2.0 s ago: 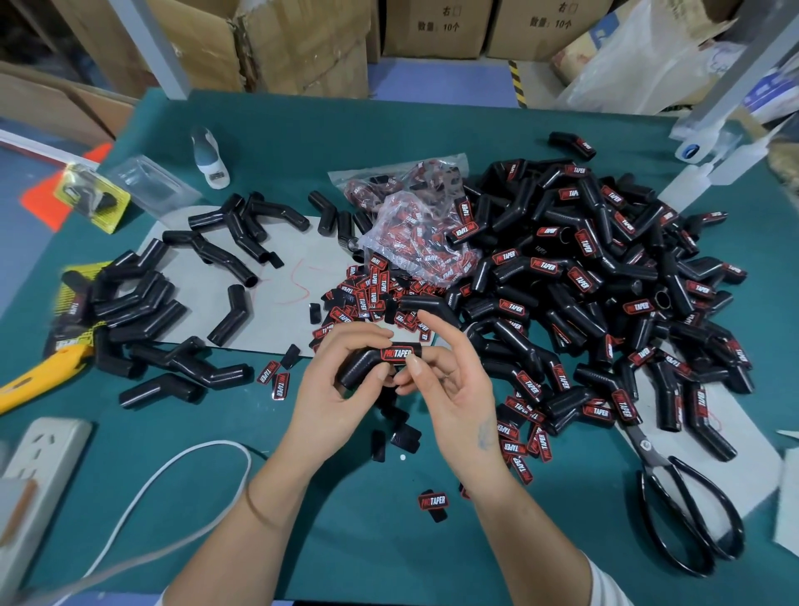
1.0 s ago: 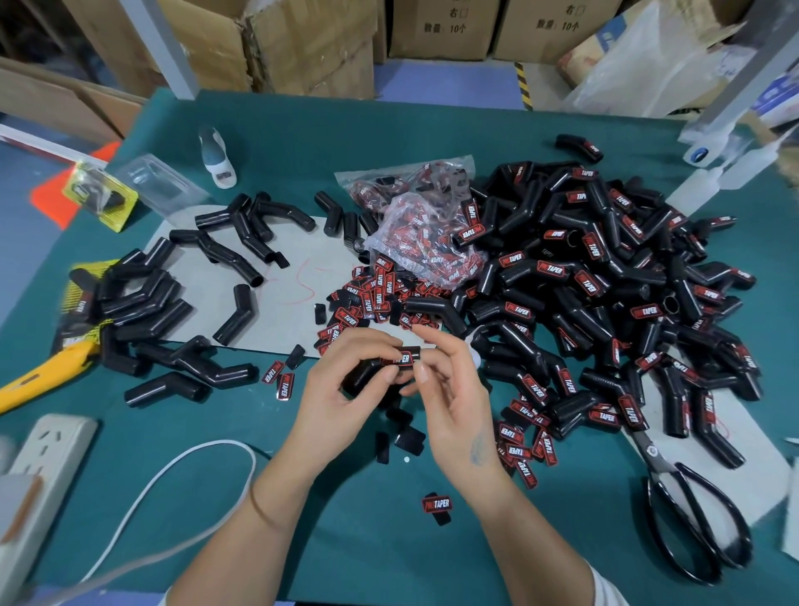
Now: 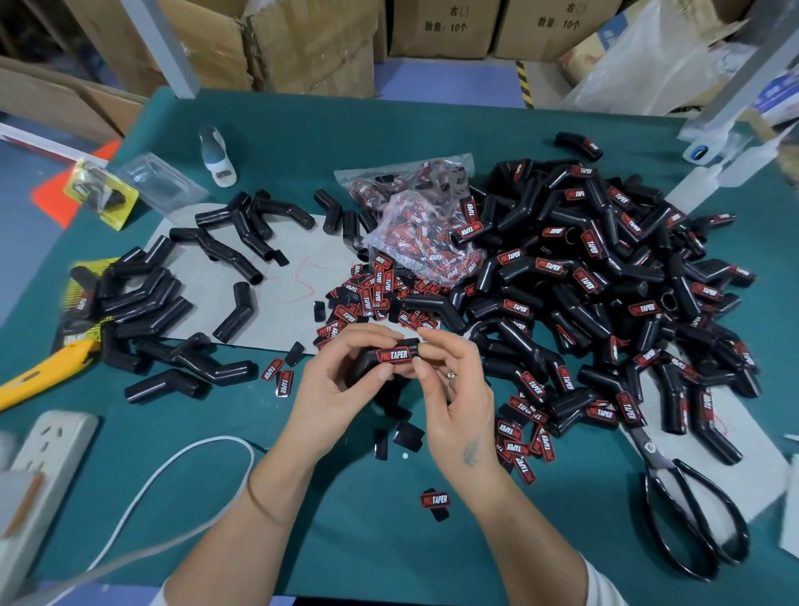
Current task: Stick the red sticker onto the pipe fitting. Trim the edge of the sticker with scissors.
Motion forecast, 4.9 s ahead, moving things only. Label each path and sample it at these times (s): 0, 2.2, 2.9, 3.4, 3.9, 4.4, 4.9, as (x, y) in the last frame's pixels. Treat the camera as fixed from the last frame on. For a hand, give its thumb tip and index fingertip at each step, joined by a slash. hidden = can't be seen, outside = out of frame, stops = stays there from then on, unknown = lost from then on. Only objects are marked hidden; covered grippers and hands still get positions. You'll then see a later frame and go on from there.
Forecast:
black pipe fitting with red sticker: (382, 356) (353, 334) (342, 342) (346, 344) (345, 344) (344, 343) hidden
black-handled scissors: (672, 484) (455, 445) (412, 472) (416, 459) (416, 453) (419, 449) hidden
left hand: (388, 361)/(392, 341) (353, 337)/(358, 317) (345, 343)/(349, 325) (347, 344)/(354, 323) (347, 344)/(353, 323) (351, 338)/(352, 322) unknown
right hand: (426, 360)/(425, 331) (367, 320)/(364, 240) (398, 467)/(382, 445) (398, 447)/(382, 449) (400, 442)/(385, 452) (404, 438)/(388, 449) unknown

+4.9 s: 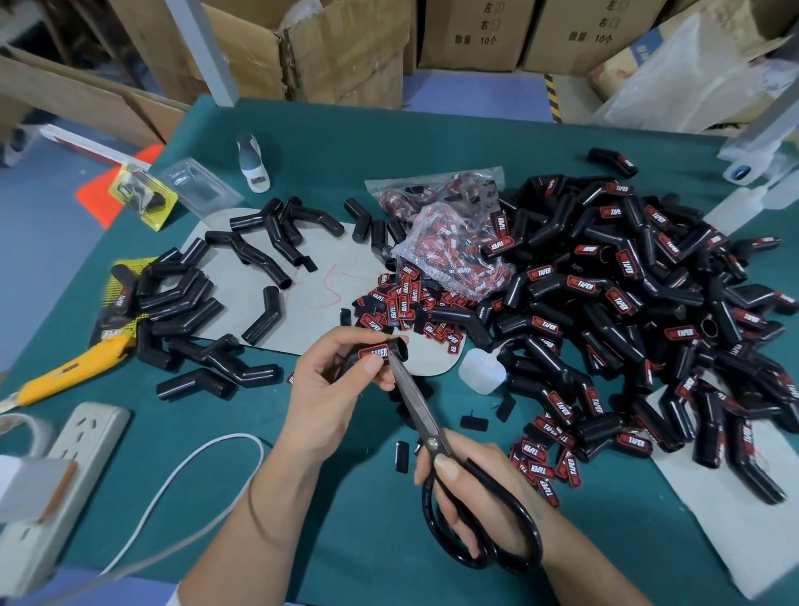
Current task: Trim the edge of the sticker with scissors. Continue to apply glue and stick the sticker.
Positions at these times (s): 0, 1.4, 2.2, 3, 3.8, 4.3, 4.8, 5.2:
black pipe fitting with red sticker: hidden hidden (390, 361) (399, 371) (391, 376) stops
black-handled scissors: hidden hidden (681, 484) (698, 473) stops
white glue bottle: (481, 371) (481, 371) (481, 371) (485, 373) (534, 355) (549, 342) (563, 355) (568, 367)

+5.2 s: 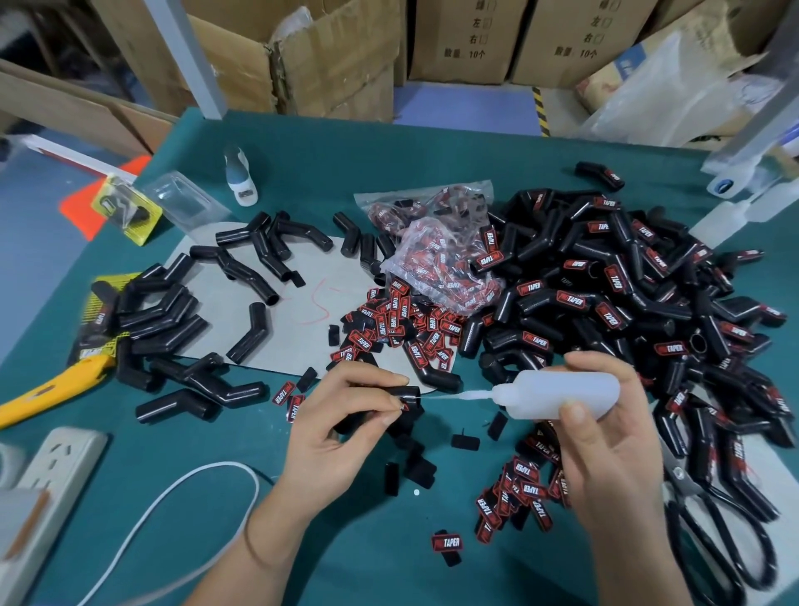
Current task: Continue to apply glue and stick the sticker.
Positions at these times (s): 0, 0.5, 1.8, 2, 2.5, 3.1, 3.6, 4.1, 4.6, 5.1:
white glue bottle: (558, 395) (555, 415) (547, 425) (547, 424) (549, 424) (547, 425) (544, 427) (535, 385) (485, 378) (485, 377)
left hand: (393, 397)/(395, 399) (387, 399)/(398, 400) (390, 397)/(399, 400) (388, 397)/(399, 400) (387, 398)/(399, 401) (388, 397)/(399, 400) (388, 397)/(399, 400) (392, 391)/(376, 360) (402, 390)/(374, 343) (410, 392)/(388, 347)
right hand: (554, 397)/(571, 357) (564, 414)/(579, 373) (550, 427)/(565, 389) (549, 429)/(564, 391) (552, 430)/(564, 391) (553, 430)/(565, 390) (547, 427)/(559, 390) (515, 391)/(548, 353) (476, 385)/(485, 357) (481, 386)/(494, 371)

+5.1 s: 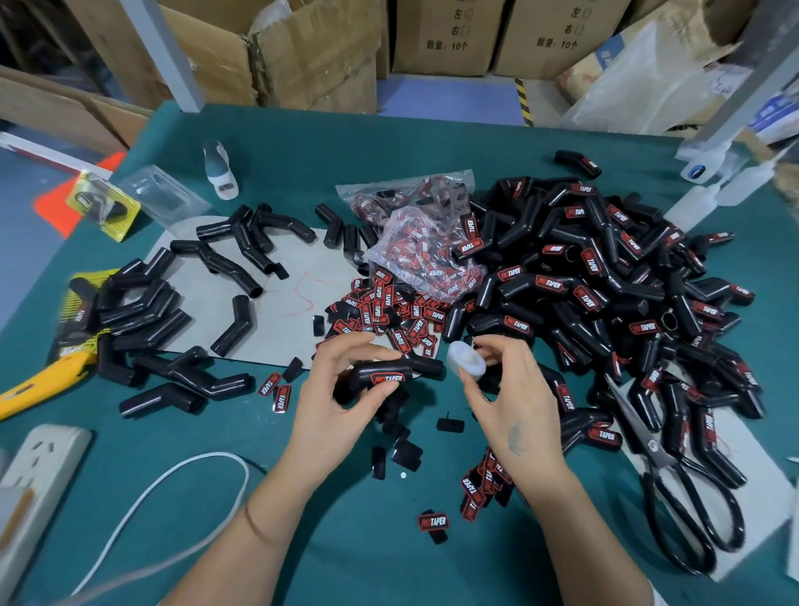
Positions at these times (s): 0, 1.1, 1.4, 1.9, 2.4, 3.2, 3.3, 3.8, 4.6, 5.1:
right hand: (463, 370)/(475, 354) (407, 400)/(406, 385) (413, 395)/(409, 389) (412, 395)/(409, 393) (410, 396)/(409, 393) stops

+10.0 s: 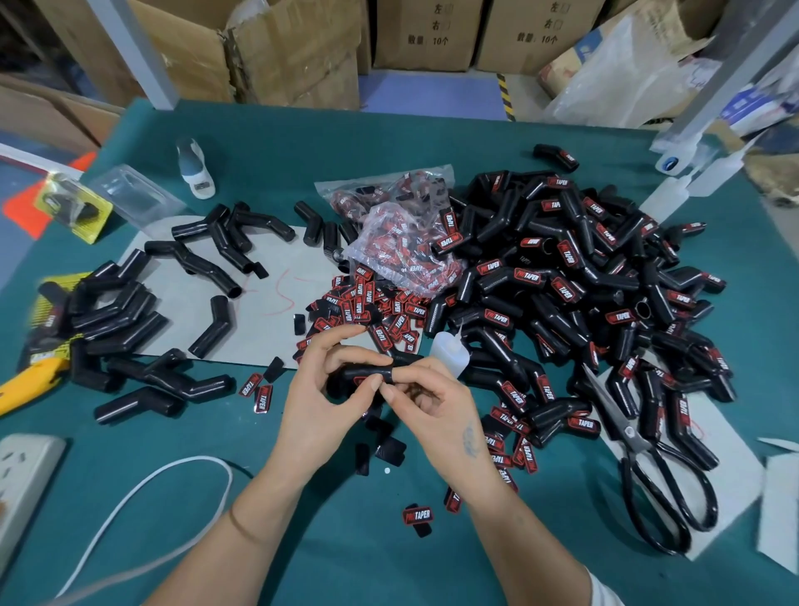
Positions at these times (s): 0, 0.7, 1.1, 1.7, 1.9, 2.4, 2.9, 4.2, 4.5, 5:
black pipe fitting with red sticker: (358, 375) (365, 369) (365, 370) (345, 354) (366, 374) (368, 380) (367, 369) (371, 376) stops
left hand: (378, 377)/(363, 331) (380, 379)/(364, 324) (378, 381)/(353, 323) (355, 360)/(324, 306) (371, 383)/(345, 314) (376, 384)/(350, 321) (371, 370)/(354, 321) (379, 390)/(350, 326) stops
right hand: (383, 391)/(383, 382) (391, 383)/(390, 374) (397, 377)/(386, 375) (392, 389)/(391, 390) (384, 397)/(389, 393) (383, 401)/(390, 395) (394, 392)/(393, 377) (388, 391)/(393, 384) stops

